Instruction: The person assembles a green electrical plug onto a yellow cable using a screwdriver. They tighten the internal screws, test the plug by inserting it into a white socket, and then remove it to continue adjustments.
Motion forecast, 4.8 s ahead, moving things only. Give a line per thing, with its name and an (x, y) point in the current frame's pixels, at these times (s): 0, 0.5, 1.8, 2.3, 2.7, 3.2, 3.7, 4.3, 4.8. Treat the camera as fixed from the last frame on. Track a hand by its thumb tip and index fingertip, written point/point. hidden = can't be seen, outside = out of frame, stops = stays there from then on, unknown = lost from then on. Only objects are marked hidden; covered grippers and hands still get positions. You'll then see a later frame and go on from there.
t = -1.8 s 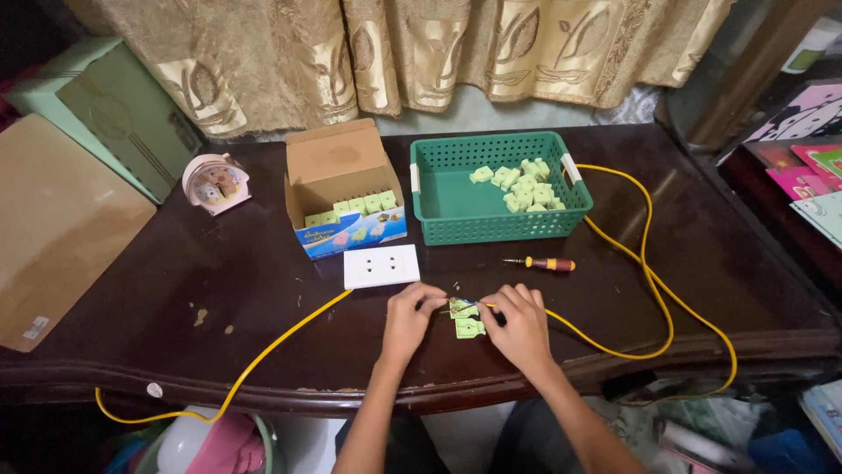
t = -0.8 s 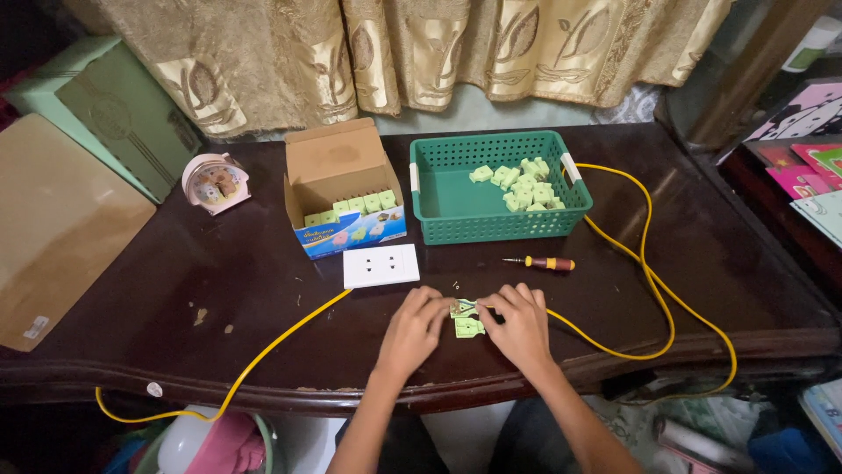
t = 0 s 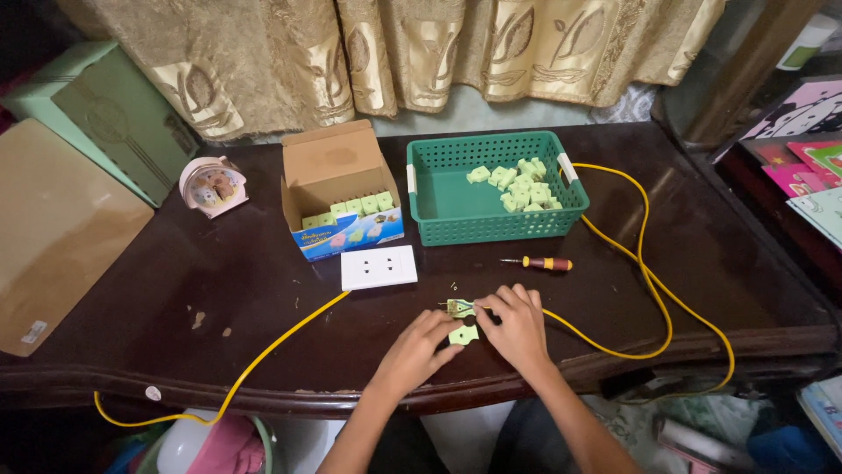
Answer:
green two-pin plug: (460, 308) (463, 309) (477, 288) (476, 287) (464, 283) (455, 287) (453, 289) (455, 285) (457, 283)
green plug cover: (463, 336) (463, 309) hidden hidden hidden hidden hidden hidden hidden
left hand: (461, 349)/(463, 323) (457, 317)/(460, 304) (460, 306)/(453, 283) (455, 305)/(450, 308) (458, 288)/(452, 289) (452, 286)/(443, 277) (464, 299)/(443, 269) (459, 294)/(440, 264) (462, 296)/(424, 260)
right hand: (477, 304)/(478, 308) (475, 311)/(477, 311) (483, 299)/(487, 296) (483, 295)/(486, 292) (470, 291)/(462, 290) (463, 294)/(455, 295) (468, 293)/(458, 296) (470, 290)/(459, 290) (471, 288)/(462, 287)

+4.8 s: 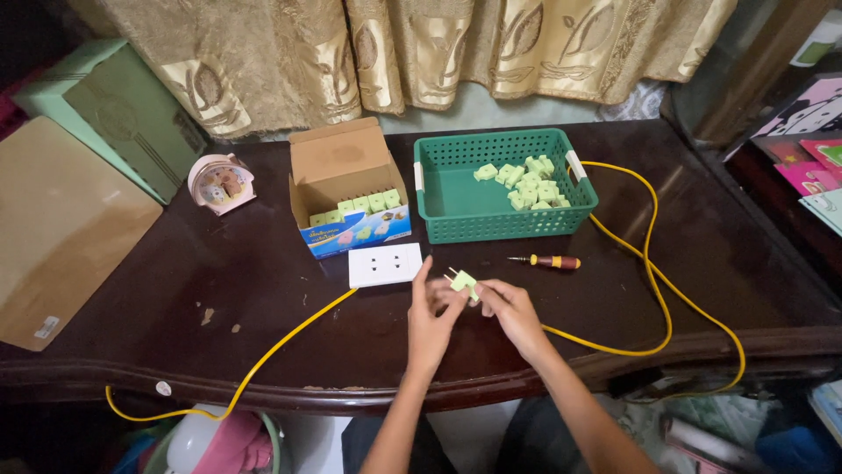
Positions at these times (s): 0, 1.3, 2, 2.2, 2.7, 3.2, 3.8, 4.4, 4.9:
green two-pin plug: (463, 282) (480, 281) (459, 283) (457, 284) (456, 283) (457, 286) (462, 292) (455, 289) (455, 288)
red and yellow screwdriver: (547, 261) (547, 261) (541, 265) (527, 264) (495, 293) (495, 294) (501, 296) (534, 272) (533, 266)
left hand: (469, 295)/(430, 259) (479, 299)/(474, 288) (459, 290)/(459, 279) (463, 293)/(457, 276) (461, 294)/(459, 275) (463, 296)/(462, 278) (460, 292)/(461, 284) (455, 291)/(453, 279) (448, 290)/(452, 275)
right hand: (477, 287)/(468, 286) (490, 282)/(479, 290) (540, 271)/(544, 260) (527, 271)/(526, 263) (491, 297)/(494, 295) (491, 287)/(496, 303) (497, 291)/(496, 306) (525, 267)/(524, 267) (522, 269)/(530, 257)

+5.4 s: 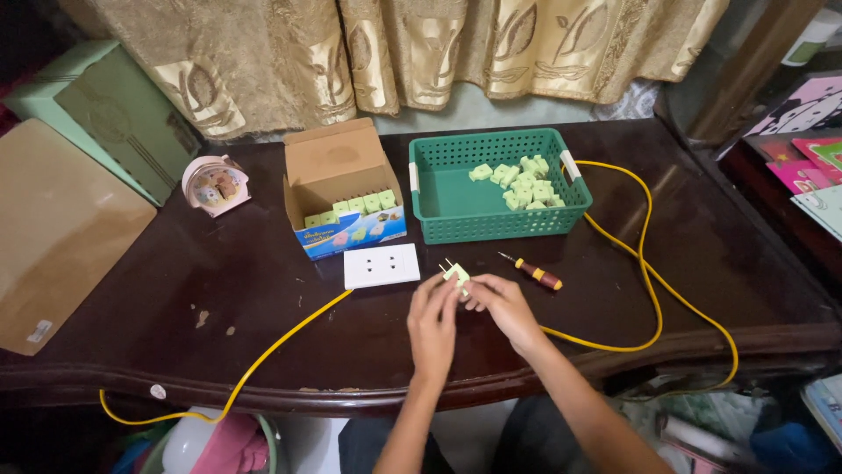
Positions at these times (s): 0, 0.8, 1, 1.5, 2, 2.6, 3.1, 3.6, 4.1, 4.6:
green two-pin plug: (457, 276) (425, 273) (427, 274) (442, 274) stops
red and yellow screwdriver: (533, 271) (533, 271) (533, 271) (533, 271) (533, 271) (533, 271) (491, 282) stops
yellow cable: (650, 284) (629, 287) stops
left hand: (456, 292)/(456, 273) (431, 281)/(424, 273) (432, 283)/(426, 274) (444, 283)/(441, 273) (456, 285)/(454, 274) (453, 285)/(459, 277) (444, 283)/(447, 276) stops
right hand: (465, 284)/(458, 286) (459, 288)/(460, 279) (458, 287)/(459, 285) (454, 281)/(457, 280) (462, 278)/(464, 281) (472, 268)/(480, 261) (475, 283)/(480, 268) (472, 297)/(480, 286) (473, 279)/(479, 286) (473, 278)/(482, 289)

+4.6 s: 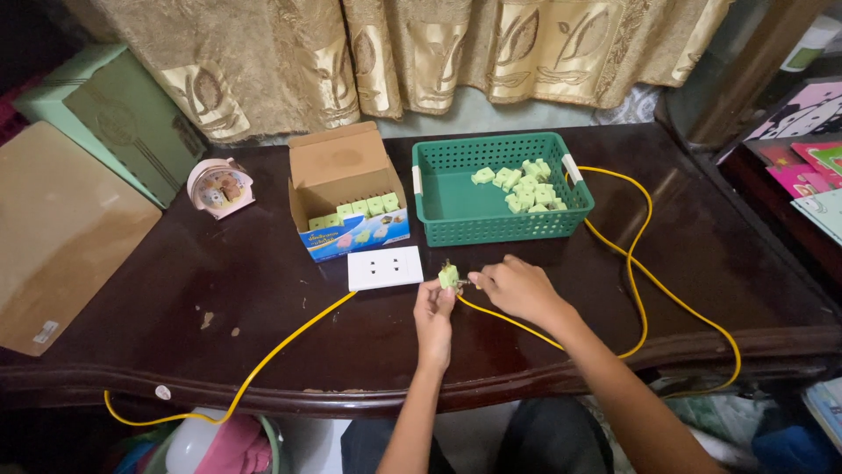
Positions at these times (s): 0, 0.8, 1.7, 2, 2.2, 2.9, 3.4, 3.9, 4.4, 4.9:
red and yellow screwdriver: (489, 283) (492, 293) (494, 296) (492, 299) (493, 301) (498, 310) (490, 306) (491, 304) (522, 277) (527, 276)
right hand: (474, 279)/(483, 290) (473, 305)/(486, 285) (477, 280)/(478, 290) (477, 299)/(483, 307) (480, 287)/(491, 315) (478, 286)/(473, 318) (476, 285)/(477, 315) (476, 295)/(480, 313) (505, 276)/(513, 273) (511, 274)/(522, 263)

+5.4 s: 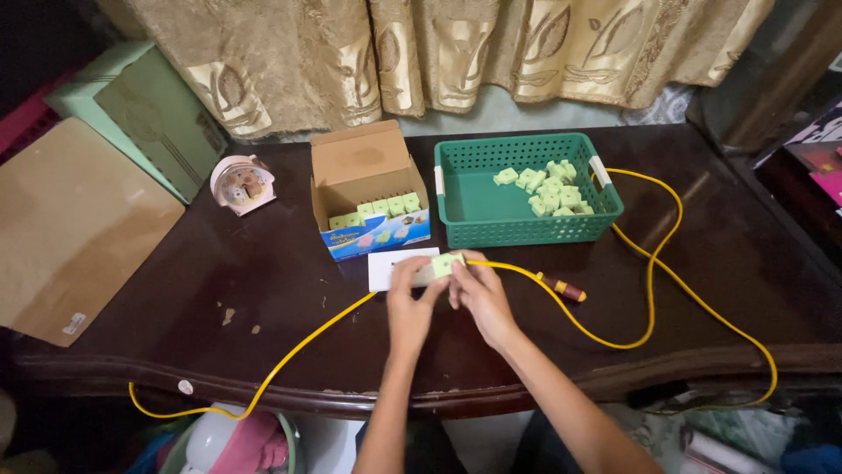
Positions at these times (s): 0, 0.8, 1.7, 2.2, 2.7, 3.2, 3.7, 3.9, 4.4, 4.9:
green two-pin plug: (446, 265) (423, 255) (420, 263) stops
yellow cable: (650, 287) (605, 268) stops
left hand: (445, 279)/(430, 260) (429, 290)/(374, 268) (346, 209)/(344, 206) (346, 220)/(348, 224) (348, 222)/(342, 226) (346, 228)/(346, 227) (344, 228)/(347, 227) (347, 230)/(349, 227) (346, 235)/(343, 212) (347, 208)/(350, 202)
right hand: (455, 262)/(449, 254) (415, 261)/(421, 252) (409, 271)/(423, 254) (404, 272)/(418, 257) stops

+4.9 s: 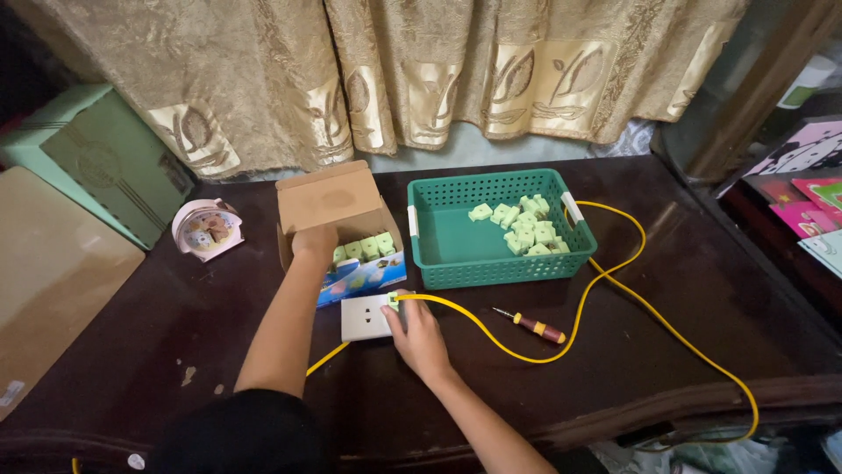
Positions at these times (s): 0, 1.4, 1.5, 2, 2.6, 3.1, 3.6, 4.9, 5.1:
left hand: (324, 241)/(327, 235) (398, 326)/(352, 301) (398, 325)/(351, 301) (395, 325)/(351, 301) (399, 332)/(354, 302) stops

